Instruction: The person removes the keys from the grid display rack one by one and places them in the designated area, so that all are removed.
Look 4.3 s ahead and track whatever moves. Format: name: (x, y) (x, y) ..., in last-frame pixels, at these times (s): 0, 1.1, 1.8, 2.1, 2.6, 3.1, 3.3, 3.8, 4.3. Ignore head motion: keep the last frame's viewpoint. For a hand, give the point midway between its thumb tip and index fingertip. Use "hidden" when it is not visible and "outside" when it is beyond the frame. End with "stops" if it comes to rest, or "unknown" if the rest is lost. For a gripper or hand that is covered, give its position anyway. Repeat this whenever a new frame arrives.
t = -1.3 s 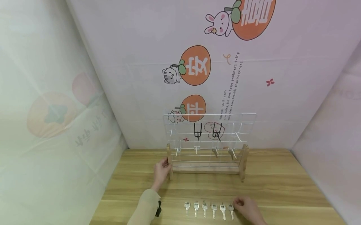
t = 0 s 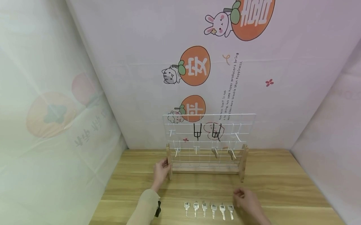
silver key: (214, 153) (214, 153) (214, 153) (214, 152) (214, 155) (214, 157) (215, 159) (217, 161) (219, 167)
right hand: (237, 196) (224, 162) (219, 153) (218, 152) (219, 152) (220, 154) (220, 155) (222, 157) (225, 165)

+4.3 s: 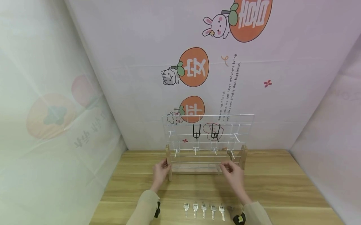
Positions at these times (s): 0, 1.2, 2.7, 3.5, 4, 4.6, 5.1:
silver key: (218, 167) (235, 202) (241, 212) stops
right hand: (224, 166) (241, 197) (245, 206) (246, 208) (246, 209) (247, 204) (248, 185)

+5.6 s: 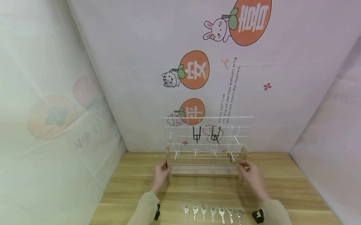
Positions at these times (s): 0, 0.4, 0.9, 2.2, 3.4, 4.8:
silver key: (230, 157) (230, 157) (229, 157) (232, 163) (239, 180) (250, 216)
right hand: (243, 165) (239, 157) (235, 155) (237, 158) (246, 178) (254, 209)

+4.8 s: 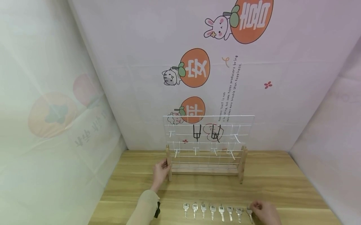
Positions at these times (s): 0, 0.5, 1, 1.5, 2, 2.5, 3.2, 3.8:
left hand: (173, 162) (173, 163) (173, 162) (173, 162) (173, 162) (173, 162) (162, 165) unknown
right hand: (253, 207) (253, 207) (254, 208) (254, 208) (254, 207) (257, 199) (267, 174) unknown

